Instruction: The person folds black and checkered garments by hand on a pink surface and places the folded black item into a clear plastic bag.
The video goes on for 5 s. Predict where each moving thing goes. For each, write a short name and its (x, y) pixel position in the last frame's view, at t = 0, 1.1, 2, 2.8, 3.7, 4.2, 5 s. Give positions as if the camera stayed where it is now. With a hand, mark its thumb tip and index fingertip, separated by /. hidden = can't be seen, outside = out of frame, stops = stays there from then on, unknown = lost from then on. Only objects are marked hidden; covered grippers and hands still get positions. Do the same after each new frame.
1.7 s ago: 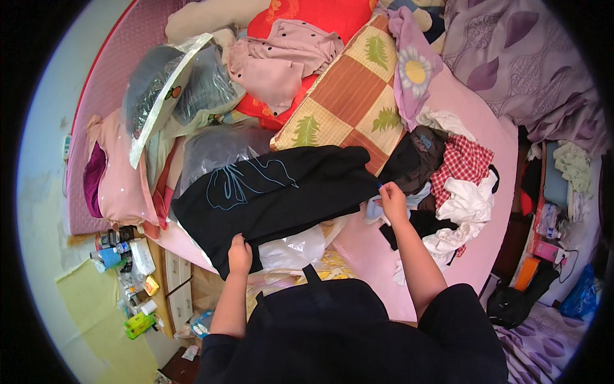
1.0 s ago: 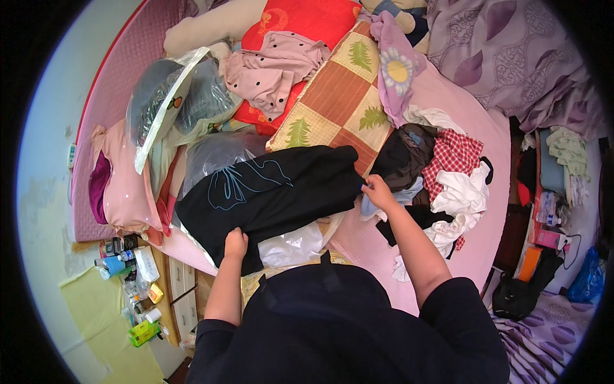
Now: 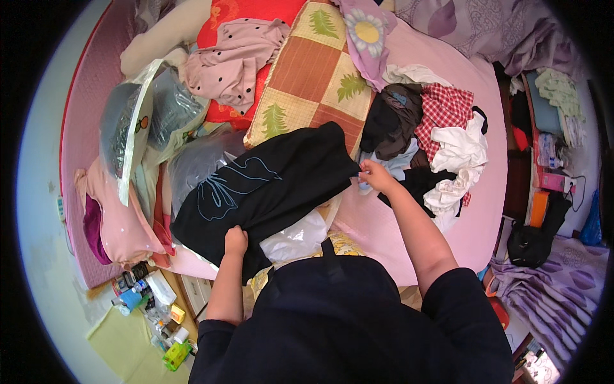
black T-shirt with blue bow print: (264, 189) (261, 199) (257, 197) (241, 212) (249, 214) (243, 221) (220, 237)
left hand: (242, 230)/(240, 232) (256, 247)/(248, 246) (227, 241)/(222, 235) (212, 240)/(208, 233) (213, 240)/(216, 231) (231, 237)/(233, 230) (261, 210)/(265, 203)
right hand: (360, 176)/(359, 173) (343, 190)/(346, 183) (356, 156)/(361, 140) (368, 121)/(366, 114) (368, 142)/(361, 134) (321, 188)/(315, 174) (272, 223)/(269, 199)

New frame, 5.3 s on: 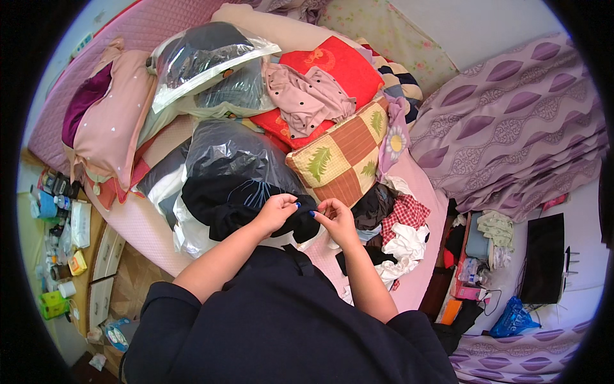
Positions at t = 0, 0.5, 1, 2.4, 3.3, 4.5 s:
black T-shirt with blue bow print: (245, 206) (244, 208) (244, 207) (248, 207) (274, 206) (279, 214)
left hand: (296, 207)/(299, 204) (296, 211)/(298, 210) (299, 211)/(299, 212) (305, 226)/(311, 214) (213, 216)/(220, 206) (205, 207)/(211, 209)
right hand: (314, 216)/(320, 210) (315, 218)/(316, 205) (320, 224)/(318, 217) (328, 217)/(329, 210) (387, 208)/(387, 201) (390, 202)/(387, 200)

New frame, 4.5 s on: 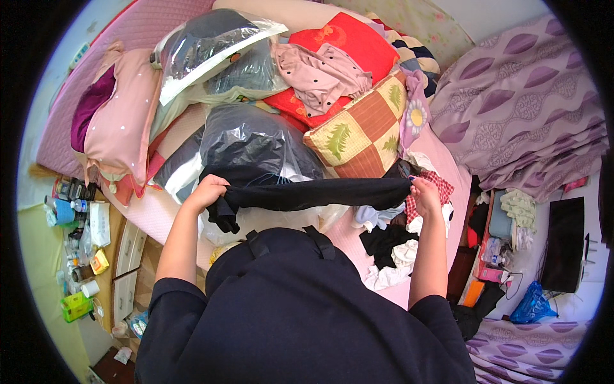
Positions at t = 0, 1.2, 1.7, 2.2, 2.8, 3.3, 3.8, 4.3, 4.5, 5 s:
black T-shirt with blue bow print: (298, 195) (286, 166) (280, 196) (280, 206) (285, 202) (282, 208) (268, 199) (268, 197) (267, 194) (263, 191)
left hand: (223, 193)/(228, 195) (208, 210)/(209, 211) (215, 236)/(217, 232) (215, 235)/(216, 231) (262, 212)/(263, 192) (263, 210)/(261, 189) (222, 175)/(209, 172) (234, 164)/(234, 168) (232, 164)/(231, 160) (214, 152)/(215, 132)
right hand: (413, 179)/(410, 177) (380, 201)/(382, 195) (361, 239)/(363, 234) (339, 261)/(341, 256) (342, 211)/(347, 200) (352, 211)/(354, 210) (289, 223)/(289, 217) (263, 237)/(268, 228) (252, 244)/(257, 231) (254, 253)/(260, 245)

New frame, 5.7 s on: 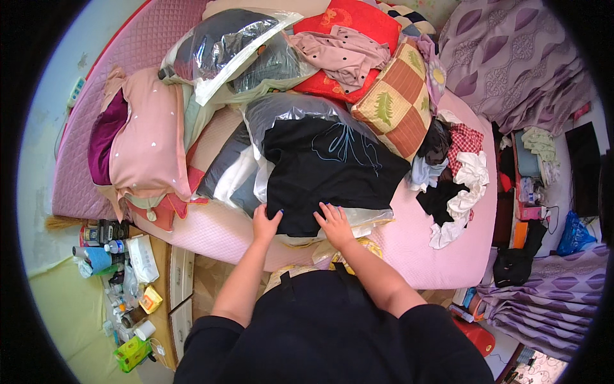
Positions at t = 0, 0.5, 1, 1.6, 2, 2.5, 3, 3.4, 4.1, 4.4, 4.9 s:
black T-shirt with blue bow print: (328, 171) (330, 172) (331, 174) (327, 180) (327, 182) (323, 181) (321, 184) (322, 185) (335, 173) stops
left hand: (278, 210)/(268, 207) (270, 221)/(265, 224) (265, 227)/(261, 231) (267, 242)/(262, 241) (276, 244)/(275, 243) (270, 239)/(269, 242) (275, 242)/(272, 244) (282, 244)/(279, 241) (295, 177)/(301, 177) (281, 176)/(276, 173) (274, 168)/(272, 172)
right hand: (326, 225)/(317, 212) (344, 202)/(339, 190) (345, 204)/(345, 198) (332, 221)/(331, 206) (333, 218)/(329, 214) (319, 221)/(322, 222) (316, 229)/(323, 230) (314, 233)/(314, 233) (337, 190)/(334, 189) (329, 194)/(333, 185) (321, 217)/(321, 200)

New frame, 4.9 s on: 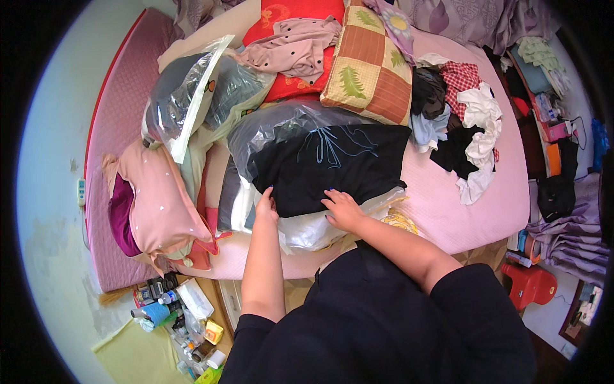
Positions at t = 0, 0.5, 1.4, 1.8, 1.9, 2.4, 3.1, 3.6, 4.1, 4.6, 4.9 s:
black T-shirt with blue bow print: (328, 169) (316, 168) (342, 165) (345, 165) (348, 165) (343, 169) (330, 174) (299, 174) (315, 181) stops
left hand: (271, 186)/(272, 189) (239, 181)/(235, 176) (357, 195)/(353, 181) (309, 193)/(292, 185) (307, 191)/(293, 186) (317, 197)/(303, 192) (287, 205)/(285, 203) (306, 222)/(283, 201) (325, 209)/(312, 192) (321, 207)/(308, 191) (299, 202)/(286, 201)
right hand: (330, 217)/(324, 200) (291, 217)/(285, 194) (361, 146)/(343, 158) (356, 146)/(357, 140) (356, 155)/(360, 148) (309, 144)/(309, 139) (302, 196)/(309, 174) (273, 196)/(277, 198) (336, 169)/(336, 166) (359, 207)/(377, 207) (347, 178)/(354, 172)

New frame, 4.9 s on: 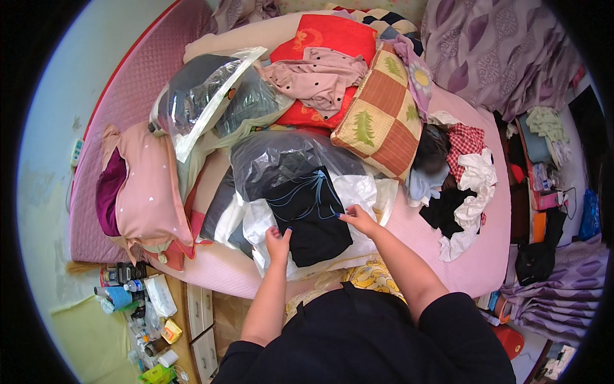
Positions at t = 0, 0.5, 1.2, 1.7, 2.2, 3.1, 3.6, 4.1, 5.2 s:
black T-shirt with blue bow print: (311, 215) (314, 221) (320, 252) (315, 283) (321, 279) (344, 301) (350, 293) (352, 256) (282, 184)
clear plastic drawstring bag of clothes: (293, 173) (293, 173) (293, 173) (293, 173) (293, 173) (312, 205) (309, 206) (303, 204) (310, 200)
left hand: (288, 230)/(276, 225) (298, 229)/(296, 222) (298, 261)/(293, 233) (289, 274)/(299, 268) (294, 278)/(308, 269) (299, 271)/(304, 262) (277, 263)/(285, 256) (291, 261)/(295, 264) (295, 287)/(304, 283)
right hand: (339, 218)/(347, 214) (334, 216)/(331, 213) (346, 258)/(342, 233) (352, 270)/(352, 262) (349, 290)/(317, 283) (352, 304)/(347, 298) (362, 294)/(348, 289) (360, 265)/(351, 256) (274, 198)/(266, 199)

